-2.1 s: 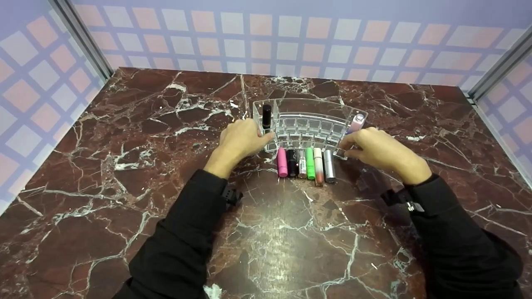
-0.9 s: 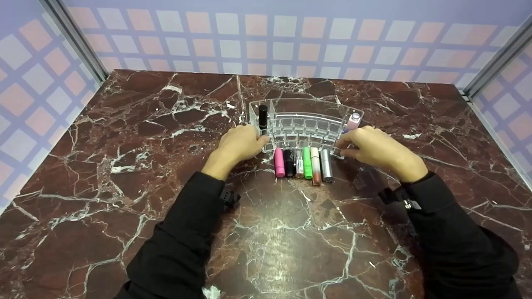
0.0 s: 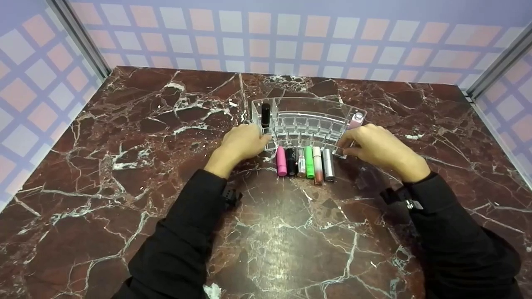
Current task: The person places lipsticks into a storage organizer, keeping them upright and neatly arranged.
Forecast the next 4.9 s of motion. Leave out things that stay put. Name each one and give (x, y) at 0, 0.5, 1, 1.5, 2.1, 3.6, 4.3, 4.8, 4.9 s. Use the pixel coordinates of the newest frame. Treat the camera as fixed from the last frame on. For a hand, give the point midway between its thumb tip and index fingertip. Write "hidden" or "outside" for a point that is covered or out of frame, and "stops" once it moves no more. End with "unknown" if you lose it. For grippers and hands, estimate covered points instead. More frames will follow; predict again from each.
right hand: (338, 148) (333, 147) (326, 155) (328, 157) (328, 161) stops

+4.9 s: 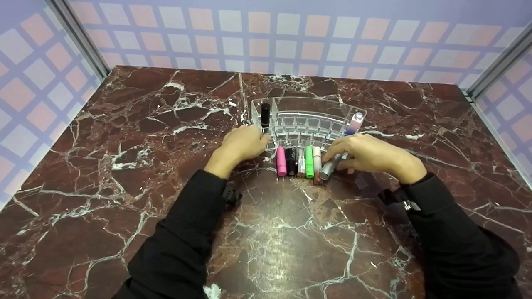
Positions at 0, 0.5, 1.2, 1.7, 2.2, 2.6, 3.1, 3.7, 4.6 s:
silver lipstick tube: (331, 164) (330, 163) (326, 158) (322, 146) (320, 142) (318, 138) (317, 132) (317, 133) (321, 137)
left hand: (261, 138) (261, 138) (271, 140) (294, 146) (309, 147) (304, 145) (305, 139) (303, 143) (306, 151)
right hand: (328, 162) (327, 161) (324, 158) (320, 145) (320, 142) (320, 136) (323, 131) stops

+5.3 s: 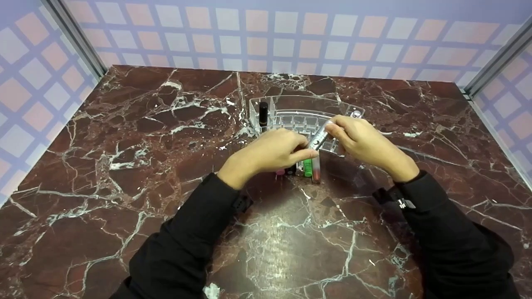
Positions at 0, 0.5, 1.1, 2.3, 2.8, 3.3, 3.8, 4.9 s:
silver lipstick tube: (320, 137) (320, 139) (321, 142) (320, 147) (320, 147) (320, 148) (322, 146) (341, 115)
left hand: (305, 154) (308, 157) (311, 161) (311, 164) (311, 166) (311, 165) (312, 164) (279, 138)
right hand: (325, 129) (324, 128) (322, 129) (317, 132) (316, 133) (316, 133) (317, 130) (343, 104)

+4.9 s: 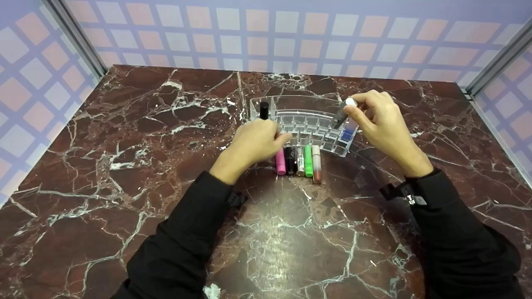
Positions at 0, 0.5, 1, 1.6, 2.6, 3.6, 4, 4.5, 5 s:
left hand: (280, 138) (264, 134) stops
right hand: (344, 104) (339, 106) (341, 104) (339, 108) (338, 110) (349, 103) (344, 135) (341, 147) (339, 147)

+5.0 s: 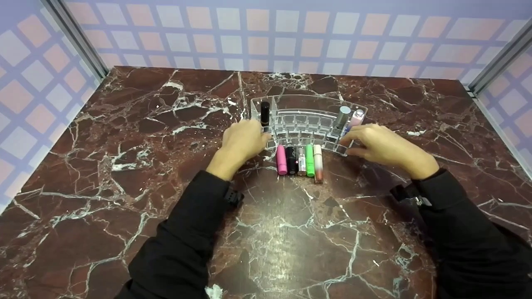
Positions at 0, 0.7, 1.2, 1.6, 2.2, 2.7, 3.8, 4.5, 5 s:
bright pink lipstick tube: (281, 159) (281, 159) (281, 159) (281, 159) (281, 159) (281, 159) (278, 167) stops
left hand: (262, 135) (262, 133) (261, 135) (261, 135) (268, 138) (273, 147) (269, 157) stops

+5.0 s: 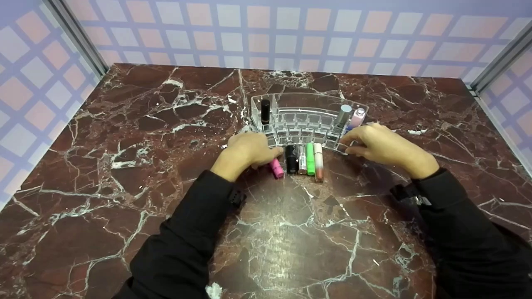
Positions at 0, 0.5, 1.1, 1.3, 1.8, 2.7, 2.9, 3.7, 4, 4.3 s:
bright pink lipstick tube: (274, 164) (270, 164) (278, 157) (284, 150) (296, 139) (306, 141) (307, 142) (305, 148) stops
left hand: (269, 153) (265, 151) (270, 143) (276, 141) (289, 129) (298, 130) (299, 132) (301, 136) stops
right hand: (341, 145) (341, 145) (341, 145) (341, 145) (337, 142) (315, 153) (314, 155) (311, 162) stops

